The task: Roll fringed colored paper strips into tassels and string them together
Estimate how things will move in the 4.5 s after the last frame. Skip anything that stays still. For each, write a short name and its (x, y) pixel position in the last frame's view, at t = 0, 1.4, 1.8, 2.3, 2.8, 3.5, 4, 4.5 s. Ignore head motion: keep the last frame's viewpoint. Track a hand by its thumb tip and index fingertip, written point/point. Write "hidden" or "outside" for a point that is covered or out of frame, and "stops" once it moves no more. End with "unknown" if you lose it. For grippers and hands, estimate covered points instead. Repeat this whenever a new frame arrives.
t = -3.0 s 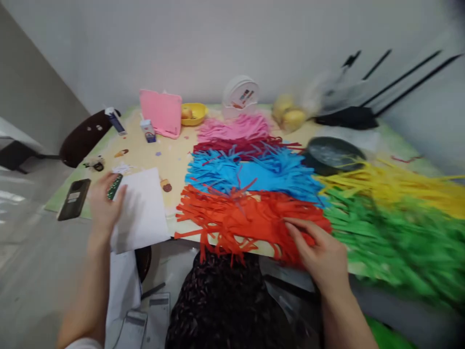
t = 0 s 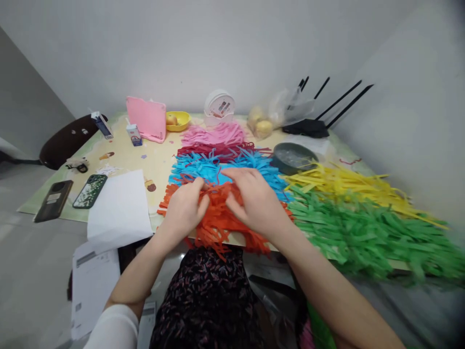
orange fringed paper strip: (217, 206) (231, 197) (225, 200) (224, 202) (225, 205) (229, 206) (227, 206) (228, 210)
left hand: (205, 195)/(209, 194) (221, 204)/(212, 208) (217, 203)/(201, 206) (215, 202)/(192, 206) (214, 204)/(203, 208) (204, 207)/(208, 214) (218, 210)/(205, 219) (217, 211)/(212, 215)
right hand: (226, 193)/(217, 177) (267, 195)/(247, 207) (235, 203)/(231, 200) (233, 200)/(247, 206) (238, 206)/(252, 212) (248, 206)/(250, 214) (239, 207)/(240, 203) (243, 209)/(244, 211)

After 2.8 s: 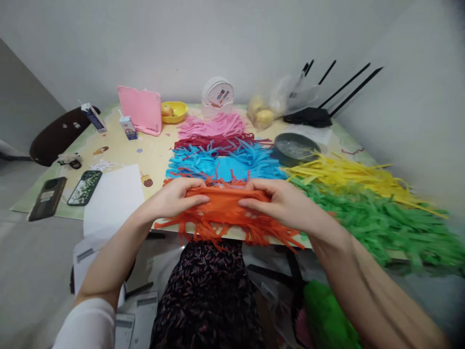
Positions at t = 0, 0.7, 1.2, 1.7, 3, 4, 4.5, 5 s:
orange fringed paper strip: (224, 201) (227, 202) (226, 202) (227, 206) (221, 206) (224, 216) (218, 202) (218, 195)
left hand: (212, 200)/(201, 204) (201, 204)/(206, 211) (216, 206)/(203, 216) (215, 207)/(210, 211) (207, 205)/(209, 203) (216, 222)/(223, 220) (208, 213)/(221, 213) (214, 194)/(221, 188)
right hand: (237, 202)/(252, 208) (248, 202)/(249, 210) (238, 202)/(239, 198) (242, 205)/(243, 206) (239, 205)/(238, 207) (240, 226)/(225, 234) (223, 216)/(217, 221) (217, 195)/(211, 189)

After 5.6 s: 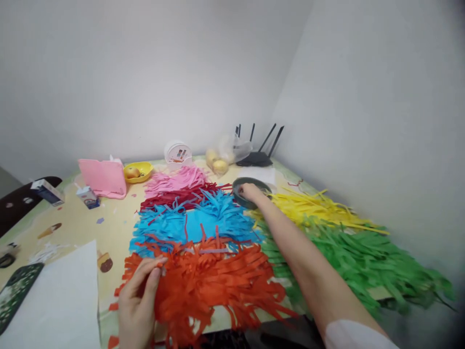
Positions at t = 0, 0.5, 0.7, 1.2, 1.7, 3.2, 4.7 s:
orange fringed paper strip: (174, 281) (184, 276) (186, 278) (177, 306) (183, 308) (166, 310) (100, 229)
left hand: (159, 269)/(161, 263) (173, 262)/(174, 261) (175, 269)/(177, 268) (166, 291)/(170, 291) (174, 297)/(174, 295) (155, 311)/(161, 305) (208, 311)/(204, 301)
right hand: (235, 191)/(237, 187) (229, 195)/(229, 195) (188, 264)/(187, 260) (169, 295)/(170, 285) (174, 296)/(177, 289) (161, 295)/(162, 307) (222, 301)/(223, 305)

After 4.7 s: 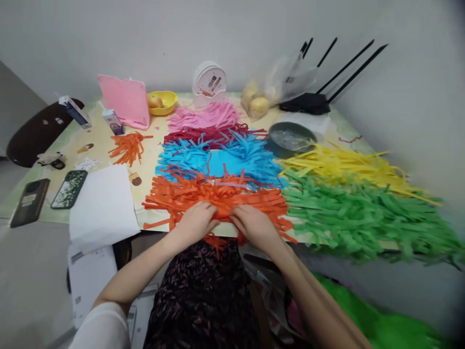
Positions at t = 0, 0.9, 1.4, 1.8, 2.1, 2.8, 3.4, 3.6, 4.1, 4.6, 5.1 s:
orange fringed paper strip: (224, 208) (184, 185) (196, 193) (207, 201) (211, 195) (208, 174) (218, 187) (217, 186) (222, 193) (215, 195) (215, 195)
left hand: (218, 221)/(215, 216) (157, 166)/(155, 165) unknown
right hand: (231, 218)/(230, 220) (219, 213)/(213, 200) (218, 216)/(212, 206) (218, 206)/(200, 188) (244, 200)/(222, 188) (232, 176)/(218, 147) (237, 180)/(230, 184) (243, 183)/(239, 192) (246, 205)/(221, 176) (222, 195)/(223, 200) (228, 193)/(228, 194)

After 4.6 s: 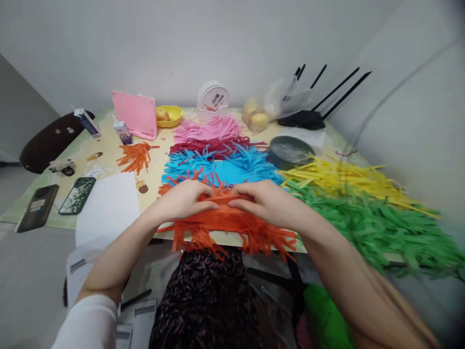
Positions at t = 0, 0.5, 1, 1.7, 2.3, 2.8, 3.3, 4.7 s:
orange fringed paper strip: (224, 203) (224, 202) (225, 201) (222, 202) (221, 204) (223, 207) (221, 210) (209, 204)
left hand: (216, 208)/(210, 206) (214, 200)/(212, 202) (203, 198)/(208, 206) (208, 199)/(203, 201) (208, 200)/(204, 205) (211, 204)/(210, 204) (206, 209)/(210, 213) (206, 187)/(211, 185)
right hand: (231, 202)/(231, 207) (237, 200)/(237, 202) (244, 201)/(244, 206) (236, 203)/(239, 205) (241, 203)/(235, 208) (237, 205)/(236, 206) (238, 208)/(230, 209) (215, 189)/(211, 183)

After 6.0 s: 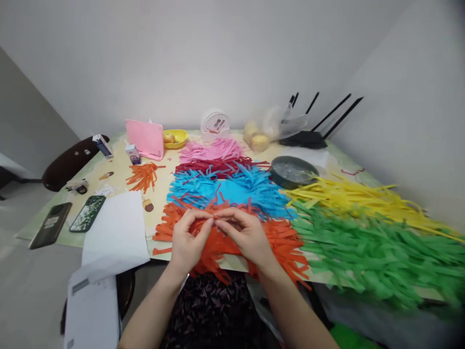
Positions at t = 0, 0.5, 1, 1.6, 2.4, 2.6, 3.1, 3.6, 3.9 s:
orange fringed paper strip: (214, 237) (211, 245) (207, 245) (206, 246) (99, 220) (116, 218) (123, 213) stops
left hand: (211, 220)/(213, 221) (212, 230)/(214, 233) (214, 232)/(212, 235) (216, 236)/(214, 231) (120, 203)/(125, 202) (145, 207)/(147, 207) (232, 215)/(233, 211) (269, 243)/(265, 243) (226, 202)/(228, 199)
right hand: (215, 223)/(213, 220) (218, 228)/(216, 236) (217, 231)/(216, 233) (218, 230)/(219, 234) (224, 232)/(221, 229) (248, 210)/(245, 210) (249, 203)/(242, 201) (239, 203)/(238, 202) (242, 201)/(241, 202)

